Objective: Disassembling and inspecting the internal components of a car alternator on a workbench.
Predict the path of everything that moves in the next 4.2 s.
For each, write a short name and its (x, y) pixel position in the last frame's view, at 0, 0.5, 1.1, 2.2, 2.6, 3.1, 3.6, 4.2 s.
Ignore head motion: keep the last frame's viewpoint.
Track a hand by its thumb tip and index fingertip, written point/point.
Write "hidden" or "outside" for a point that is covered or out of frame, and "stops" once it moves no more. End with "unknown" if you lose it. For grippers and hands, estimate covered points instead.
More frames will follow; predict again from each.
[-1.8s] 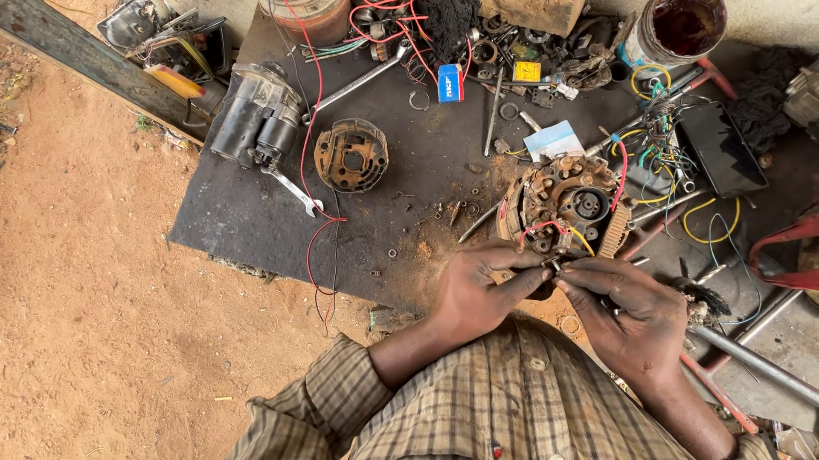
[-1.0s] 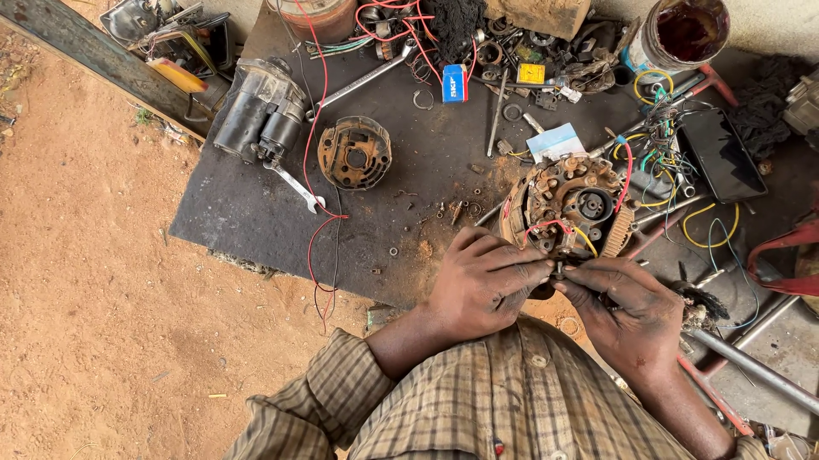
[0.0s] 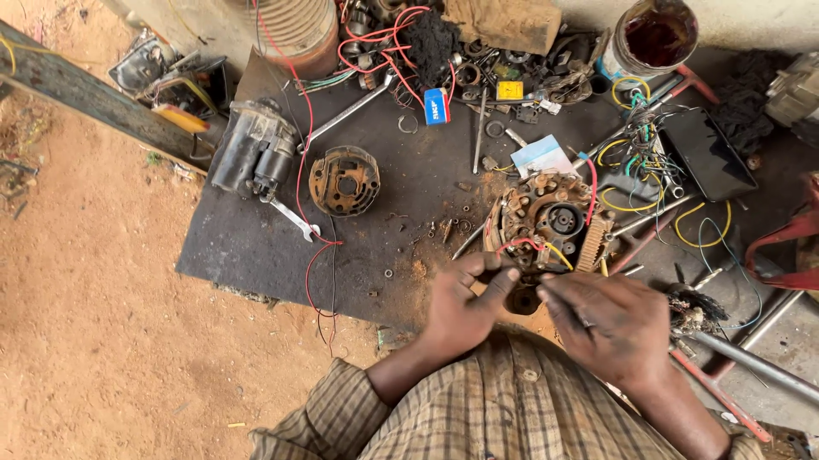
rusty open alternator with red and yellow wires: (548, 233) (567, 231) (553, 232) (551, 233) (544, 240) stops
green-handled screwdriver with yellow shaft: hidden hidden hidden (607, 282) (617, 279) (623, 256) (635, 200) (631, 212)
left hand: (513, 277)/(516, 278) (517, 267)/(515, 271) (503, 233)/(502, 238) (507, 233)/(503, 232) (507, 240)/(505, 236) stops
right hand: (549, 294)/(551, 281) (568, 261)/(592, 210) (546, 280)/(594, 222) (639, 294)/(646, 277) (613, 251)/(627, 221) unknown

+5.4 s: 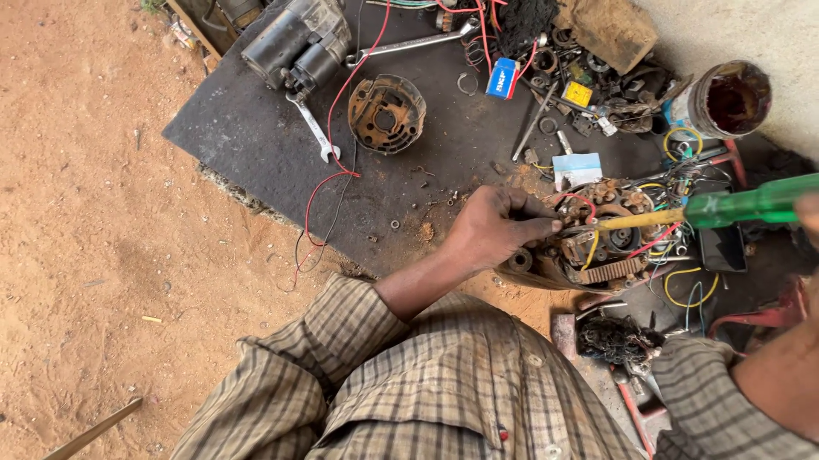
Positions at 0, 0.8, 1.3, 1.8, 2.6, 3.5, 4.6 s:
green-handled screwdriver with yellow shaft: (691, 213) (685, 194) hidden hidden (669, 222) (721, 221) (766, 240)
left hand: (553, 229)/(550, 223) (537, 220)/(543, 212) (506, 231)/(509, 218) (350, 384)/(396, 318) (349, 384)/(405, 311) (525, 295)/(545, 188) (582, 166)/(606, 168)
right hand: (789, 170)/(796, 157) (752, 257)/(760, 244) unknown

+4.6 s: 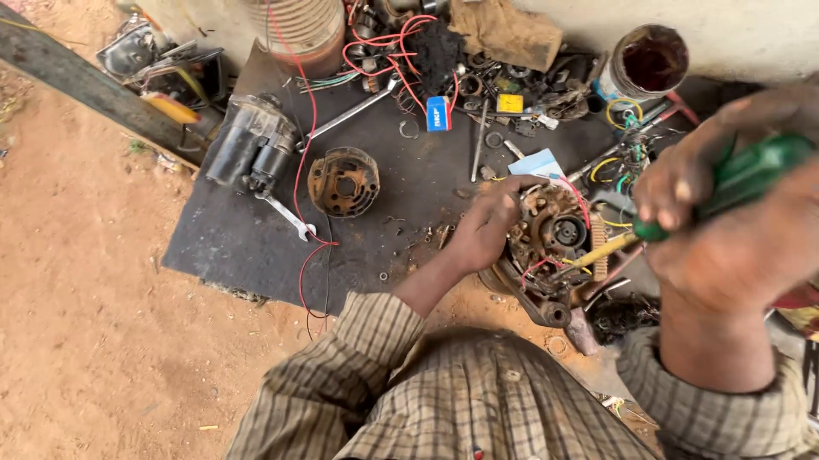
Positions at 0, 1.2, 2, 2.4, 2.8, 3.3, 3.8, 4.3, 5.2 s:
rusty open alternator with red and yellow wires: (550, 245) (552, 250) (562, 253) (558, 254) (551, 257) (562, 257) (570, 261) (565, 262) (563, 261)
green-handled screwdriver with yellow shaft: (640, 233) (637, 271) (621, 275) (614, 277) (619, 288) (676, 292) (702, 323) (691, 305) (661, 281)
left hand: (513, 191)/(543, 183) (528, 304)/(563, 193) (525, 300)/(573, 199) (526, 301)/(558, 196) (537, 311)/(540, 206) (567, 314)/(548, 208) (577, 316)/(549, 208) (570, 317)/(549, 209) (570, 311)/(547, 210)
right hand: (807, 141)/(715, 162) (693, 261)/(680, 271) unknown

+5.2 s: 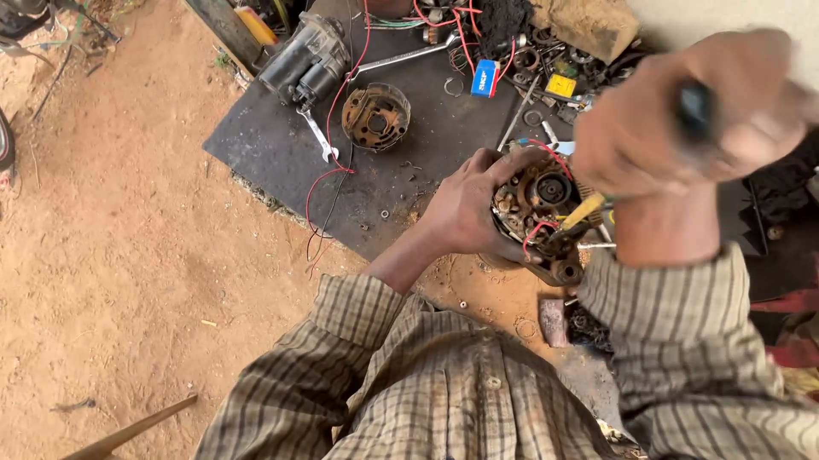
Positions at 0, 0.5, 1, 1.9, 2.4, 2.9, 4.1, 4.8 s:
rusty open alternator with red and yellow wires: (541, 210) (538, 211) (547, 220) (547, 233) (546, 235) (535, 225) (549, 230) (555, 231)
green-handled screwdriver with yellow shaft: (596, 201) (611, 203) (595, 210) (609, 227) (613, 233) (550, 240) (555, 226) (623, 213)
left hand: (531, 261)/(538, 150) (523, 264)/(543, 149) (521, 264)/(548, 153) (549, 286)/(519, 181) (543, 284)/(532, 188) (522, 270)/(531, 165) (540, 276)/(533, 183) (553, 292)/(528, 205)
right hand: (698, 108)/(654, 129) (792, 85)/(701, 150) (732, 162)/(667, 187) unknown

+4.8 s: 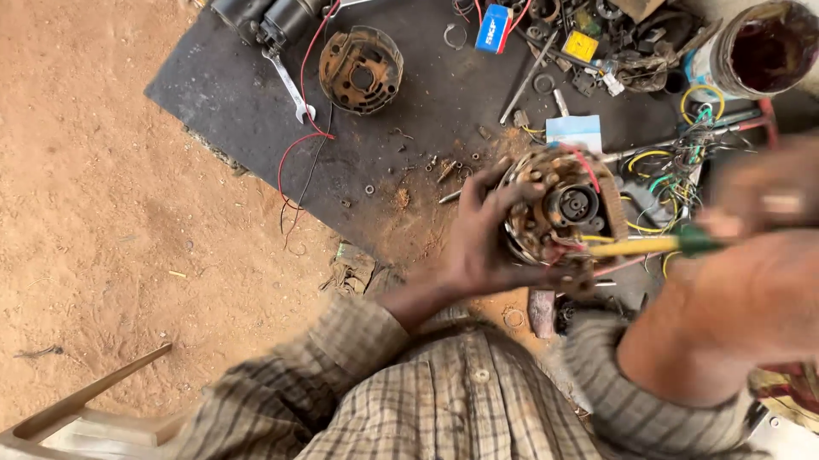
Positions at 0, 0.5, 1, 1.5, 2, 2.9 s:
rusty open alternator with red and yellow wires: (562, 218) (555, 228) (544, 221) (537, 206) (539, 216) (539, 222)
green-handled screwdriver with yellow shaft: (678, 243) (659, 265) (651, 253) (728, 309) (559, 256) hidden
left hand: (555, 285)/(533, 187) (535, 278)/(543, 182) (531, 260)/(534, 169) (520, 274)/(529, 161) (526, 274)/(526, 175) (524, 281)/(533, 179)
right hand: (753, 248)/(727, 269) outside outside outside/(771, 358) (693, 355)/(680, 333) outside/(713, 429)

